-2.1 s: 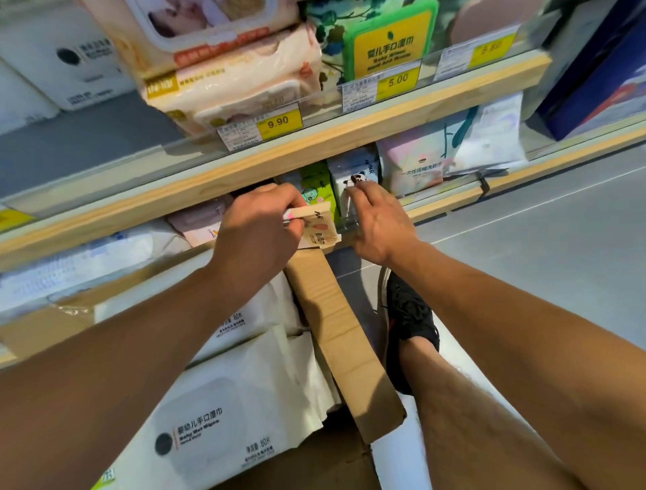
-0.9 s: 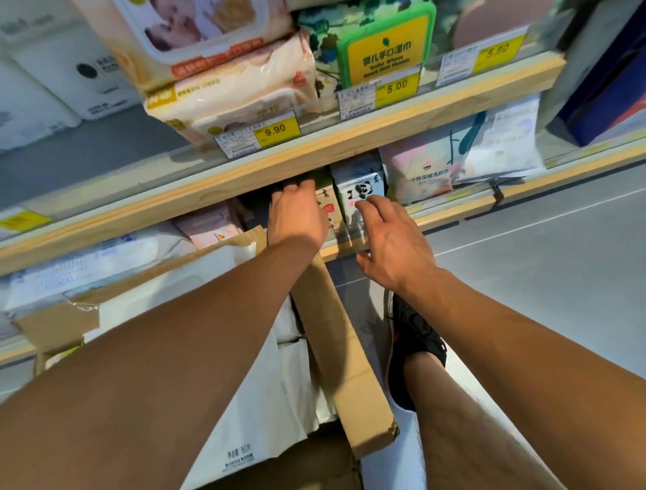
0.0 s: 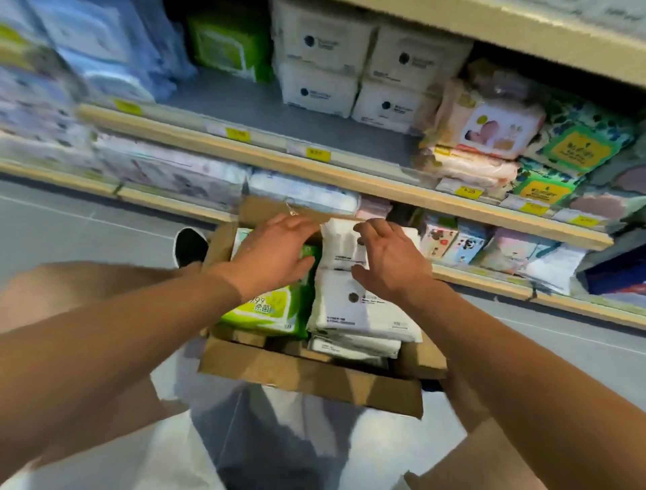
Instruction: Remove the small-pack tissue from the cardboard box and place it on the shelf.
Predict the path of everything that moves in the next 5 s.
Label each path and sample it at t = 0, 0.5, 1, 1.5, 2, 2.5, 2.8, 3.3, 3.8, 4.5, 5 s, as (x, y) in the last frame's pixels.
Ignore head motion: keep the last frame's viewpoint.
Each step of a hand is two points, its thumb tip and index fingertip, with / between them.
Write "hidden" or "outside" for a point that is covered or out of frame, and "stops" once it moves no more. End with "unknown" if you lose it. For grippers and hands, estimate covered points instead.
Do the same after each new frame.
green small tissue pack: hidden (244, 246) (255, 252) (245, 253) (232, 227) (350, 214) (434, 232) (456, 245) (437, 246) (449, 242) (443, 247)
pale pink small tissue pack: hidden (273, 248) (275, 254) (276, 261) (291, 233) (417, 232) (496, 258) (511, 258) (462, 253) (466, 258) (459, 260)
left hand: (311, 258)/(314, 226) (236, 254)/(240, 226) (242, 260)/(250, 231) (233, 242)/(240, 236) (215, 217)/(220, 209) (334, 204)/(344, 193) (426, 218)/(434, 212) (453, 236)/(458, 230) (436, 236)/(440, 233) (448, 233)/(451, 226) (440, 237)/(444, 233)
right hand: (354, 264)/(358, 222) (279, 263)/(281, 234) (274, 261)/(276, 225) (283, 249)/(281, 236) (300, 232)/(300, 223) (444, 234)/(443, 229) (521, 259)/(521, 244) (526, 261)/(521, 253) (481, 253)/(477, 247) (474, 267)/(485, 247) (462, 272)/(478, 251)

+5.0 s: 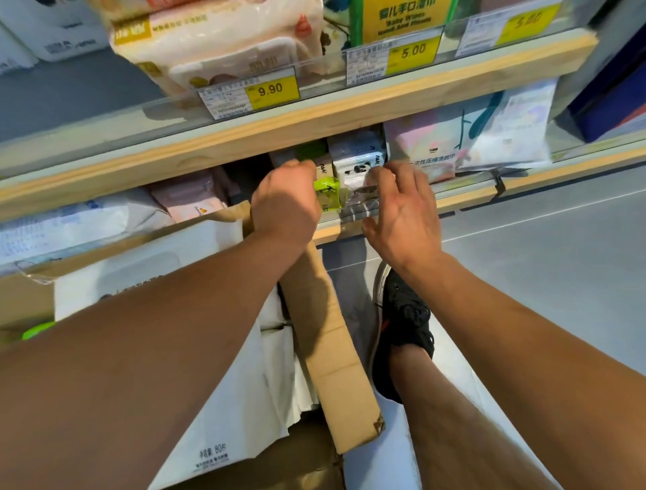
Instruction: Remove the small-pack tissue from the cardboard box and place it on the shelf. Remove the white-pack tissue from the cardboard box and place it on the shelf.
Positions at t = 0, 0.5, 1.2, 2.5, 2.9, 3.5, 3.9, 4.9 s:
pale pink small tissue pack: (359, 202) (365, 198) (367, 189) stops
white wet wipes pack: (232, 399) (232, 399) (232, 399) (189, 405) (192, 447) (187, 475) (191, 417) (190, 422)
white wet wipes pack: (156, 273) (156, 273) (156, 273) (156, 273) (156, 273) (156, 273) (156, 273) (149, 322)
left hand: (300, 188)/(307, 175) (317, 201)/(309, 172) (38, 462)/(34, 369) (104, 467)/(87, 422) outside/(111, 439) outside/(85, 469) (6, 470)/(15, 390) (120, 374)/(130, 296)
right hand: (367, 223)/(375, 177) (374, 212)/(376, 153) (129, 473)/(117, 347) (134, 480)/(120, 387) outside/(127, 447) outside/(153, 443) outside/(153, 400) (179, 481)/(147, 380)

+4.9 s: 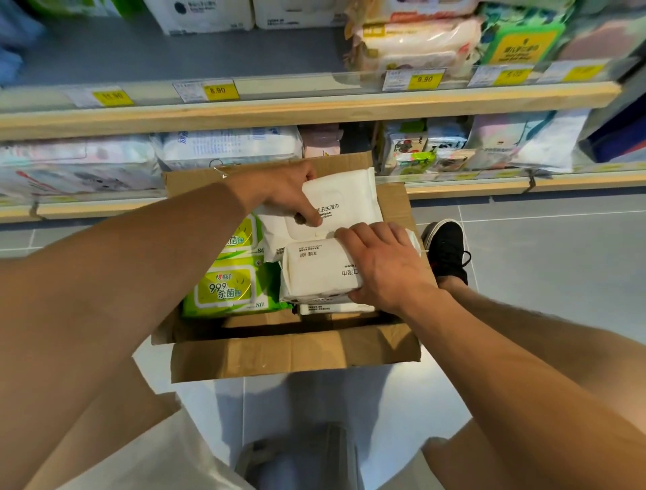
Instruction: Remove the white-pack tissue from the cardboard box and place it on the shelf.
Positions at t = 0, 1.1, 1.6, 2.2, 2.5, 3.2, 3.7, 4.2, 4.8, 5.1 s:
white wet wipes pack: (343, 268) (317, 223) (284, 70) (298, 6) (308, 14) (301, 11) (303, 26) stops
white wet wipes pack: (323, 207) (159, 185) (117, 119) (149, 65) (166, 63) (132, 20) (178, 5) (179, 9) (186, 36) (186, 36)
left hand: (320, 225)/(317, 188) (175, 221)/(132, 155) (137, 148)/(79, 95) (171, 93)/(120, 43) (187, 90)/(138, 36) (165, 63)/outside (180, 35)/outside (212, 30)/outside (248, 151)/(242, 99) (274, 238)/(275, 192)
right hand: (345, 290)/(338, 230) (294, 254)/(314, 186) (243, 102)/(272, 11) (287, 32)/outside (299, 34)/outside (285, 40)/outside (278, 56)/(281, 0) (276, 64)/outside (296, 189)/(297, 134) (320, 259)/(322, 209)

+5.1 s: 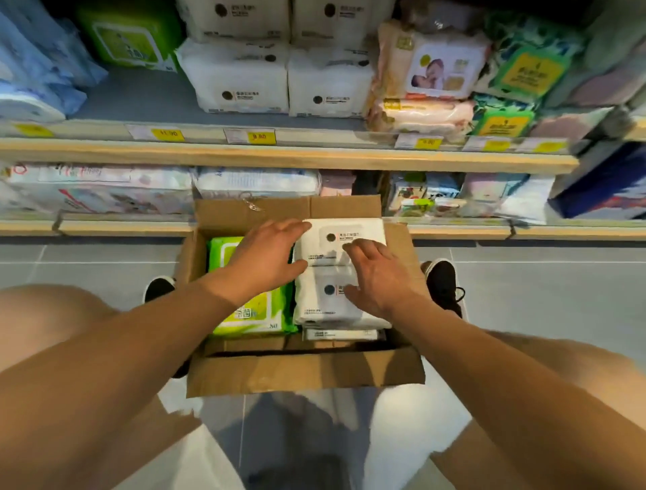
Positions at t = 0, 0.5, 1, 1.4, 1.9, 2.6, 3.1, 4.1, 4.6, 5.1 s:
white wet wipes pack: (338, 296) (338, 296) (343, 310) (346, 318) (359, 297) (360, 312) (360, 311) (331, 102) (323, 29) (326, 21)
white wet wipes pack: (340, 242) (340, 242) (340, 242) (340, 242) (340, 242) (339, 262) (333, 261) (185, 102) (192, 88) (206, 96)
left hand: (305, 261)/(307, 223) (322, 316)/(322, 268) (321, 336)/(321, 283) (307, 324)/(323, 299) (317, 252)/(318, 226) (338, 271)/(324, 248) (338, 277)/(330, 260) (212, 139)/(166, 88) (216, 126)/(174, 74) (228, 134)/(190, 84)
right hand: (343, 283)/(346, 240) (347, 322)/(351, 284) (351, 320)/(351, 274) (340, 340)/(340, 286) (359, 320)/(363, 274) (366, 326)/(359, 284) (367, 326)/(359, 285) (323, 130)/(334, 63) (325, 64)/outside (338, 41)/outside

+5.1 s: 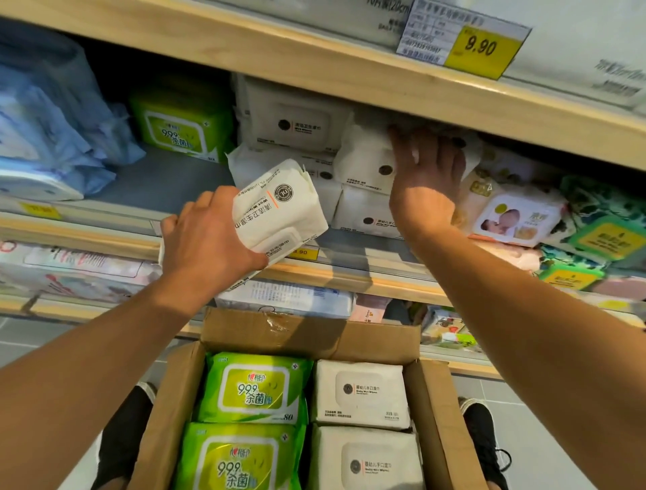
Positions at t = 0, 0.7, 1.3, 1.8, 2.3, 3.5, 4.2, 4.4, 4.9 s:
white wet wipes pack: (259, 220) (263, 213) (293, 137) (284, 135) stops
white baby wipes pack: (367, 460) (367, 460) (367, 460) (367, 460) (367, 460) (365, 468) outside outside outside
white baby wipes pack: (361, 394) (361, 394) (361, 394) (361, 394) (361, 394) (361, 394) (361, 394) (361, 394) (368, 426)
left hand: (272, 257)/(241, 198) (270, 252)/(243, 190) (276, 157)/(302, 100) (323, 154)/(336, 102) (327, 307)/(324, 246) outside/(343, 418) (349, 471)/(351, 443) (350, 417)/(353, 373) (364, 447)/(359, 401)
right hand: (408, 177)/(401, 126) (409, 186)/(399, 125) (371, 265)/(366, 207) (353, 266)/(355, 212) (363, 364)/(374, 296) outside/(388, 439) outside/(362, 443) outside/(369, 460) outside/(384, 458)

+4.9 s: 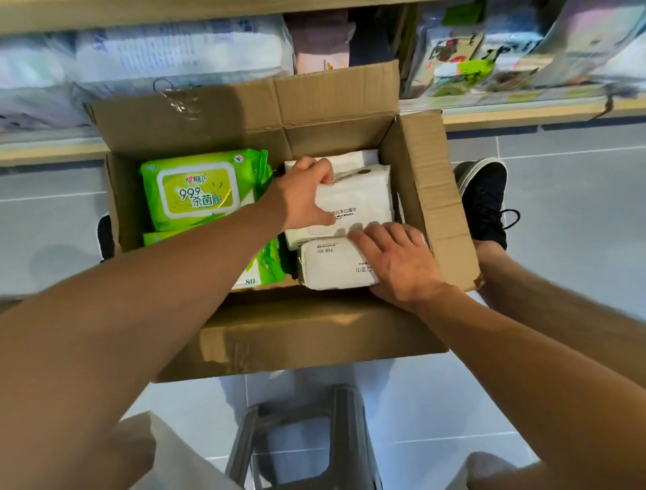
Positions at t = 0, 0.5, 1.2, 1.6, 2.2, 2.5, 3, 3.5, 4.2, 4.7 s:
white baby wipes pack: (353, 261) (357, 262) (332, 177) outside outside outside outside outside outside outside
white baby wipes pack: (340, 205) (340, 203) (39, 86) outside outside outside outside outside outside outside
left hand: (334, 225)/(327, 183) (335, 238)/(330, 181) (99, 153)/outside outside outside outside outside outside outside outside
right hand: (378, 289)/(356, 231) (375, 294)/(357, 234) (319, 239)/(320, 131) outside outside outside outside outside outside outside

